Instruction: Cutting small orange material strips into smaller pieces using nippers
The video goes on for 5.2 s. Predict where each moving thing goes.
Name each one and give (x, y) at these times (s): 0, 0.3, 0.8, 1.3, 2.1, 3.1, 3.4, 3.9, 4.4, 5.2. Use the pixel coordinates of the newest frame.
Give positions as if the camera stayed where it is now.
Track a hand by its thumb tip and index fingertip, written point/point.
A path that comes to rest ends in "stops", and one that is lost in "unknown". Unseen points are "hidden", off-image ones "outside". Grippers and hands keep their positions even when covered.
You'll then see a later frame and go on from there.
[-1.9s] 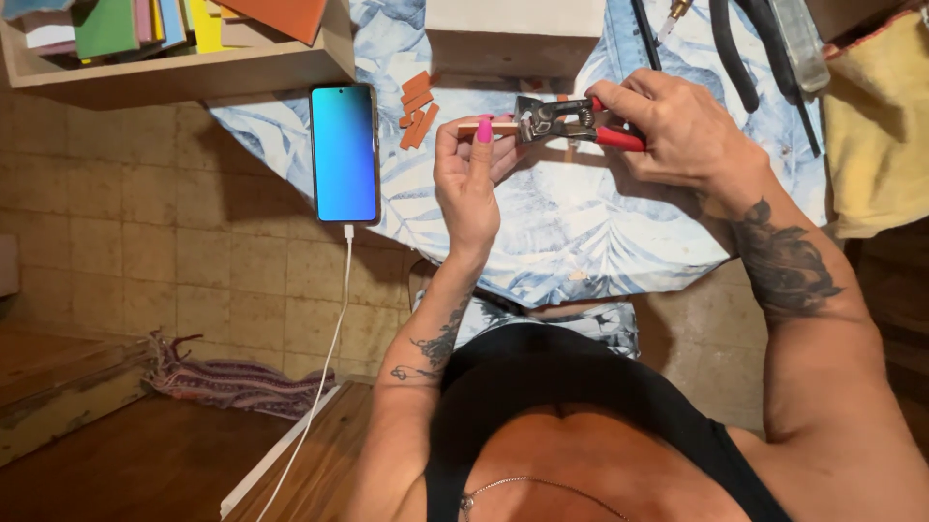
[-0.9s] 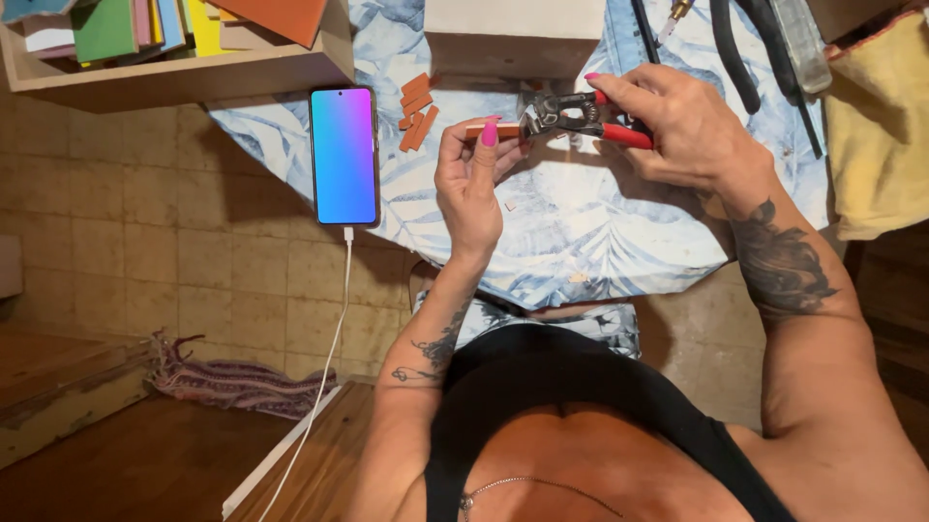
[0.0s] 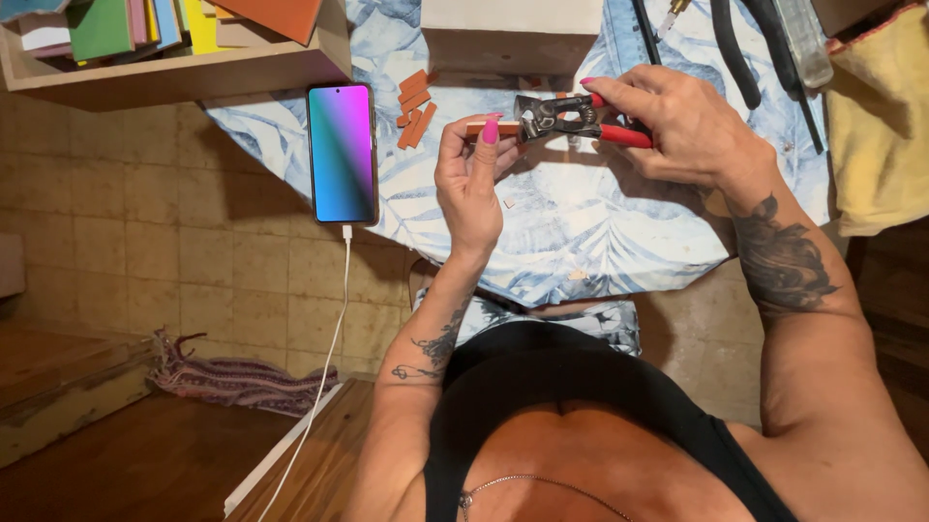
right hand: (618, 140)/(587, 79) (623, 139)/(588, 81) (615, 140)/(587, 81) (619, 142)/(590, 88) (612, 127)/(583, 100) (618, 129)/(605, 91) (624, 126)/(606, 86) (614, 133)/(596, 74) (612, 143)/(593, 77) (621, 141)/(601, 96)

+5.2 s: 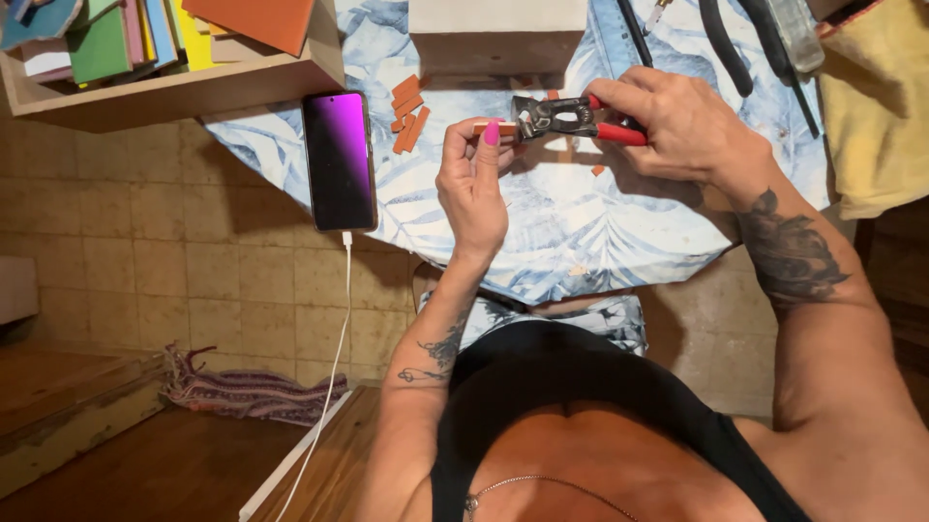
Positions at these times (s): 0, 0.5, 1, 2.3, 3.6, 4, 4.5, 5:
right hand: (613, 136)/(591, 93) (617, 124)/(596, 83) (609, 129)/(584, 70) (615, 145)/(582, 84) (621, 129)/(589, 71) (611, 138)/(585, 76) stops

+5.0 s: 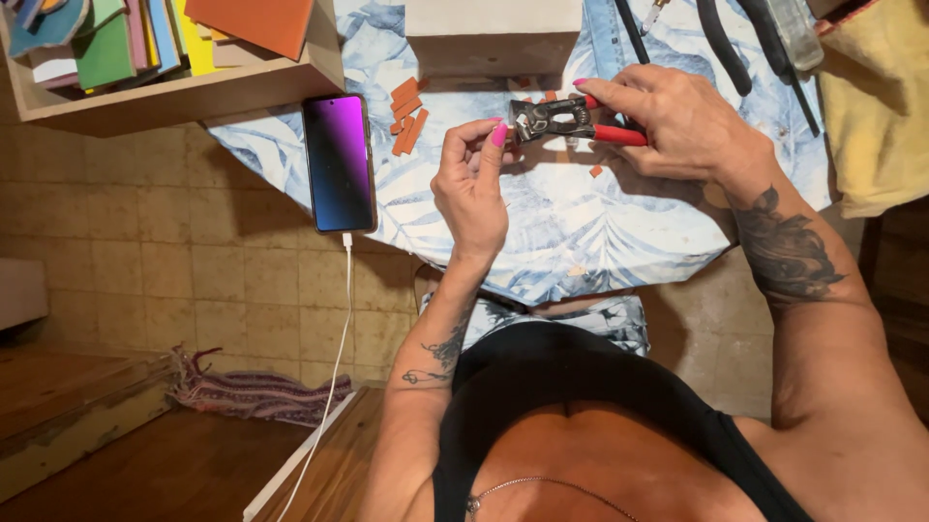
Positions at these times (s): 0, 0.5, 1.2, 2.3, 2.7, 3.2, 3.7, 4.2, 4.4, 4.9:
right hand: (612, 146)/(579, 81) (611, 144)/(584, 86) (619, 126)/(601, 83) (618, 132)/(588, 72) (620, 140)/(585, 76) (626, 137)/(592, 81) (617, 138)/(593, 89) (633, 143)/(588, 92) (633, 134)/(586, 103) (618, 123)/(598, 123)

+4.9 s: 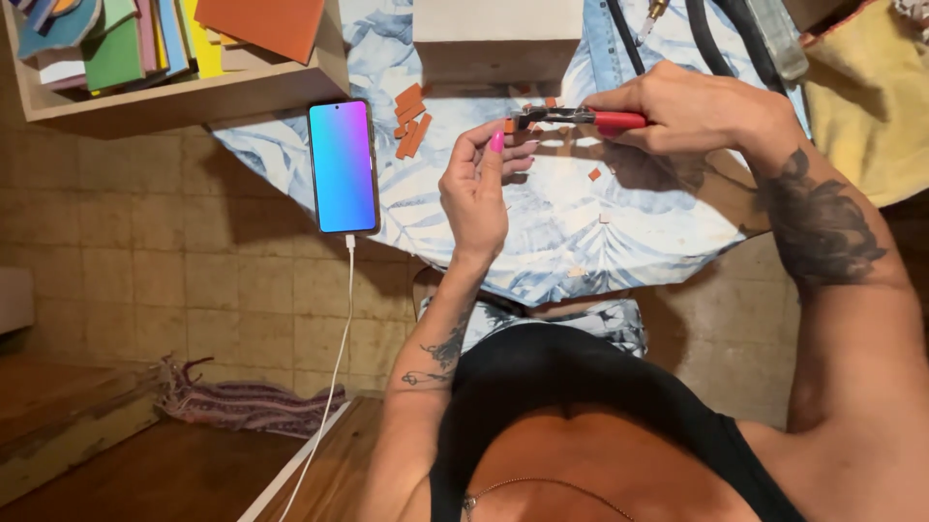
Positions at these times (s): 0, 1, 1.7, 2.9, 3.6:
red-handled tile nippers: (575, 117) (583, 164) (712, 133) (655, 111) (533, 127)
left hand: (496, 138)/(505, 124) (511, 148)/(534, 126) (558, 160)/(559, 142) (574, 279)/(571, 242) (474, 172)/(465, 150)
right hand: (615, 132)/(595, 132) (621, 162)/(642, 140) (683, 189)/(694, 144) (695, 138)/(698, 119) (573, 145)/(555, 118)

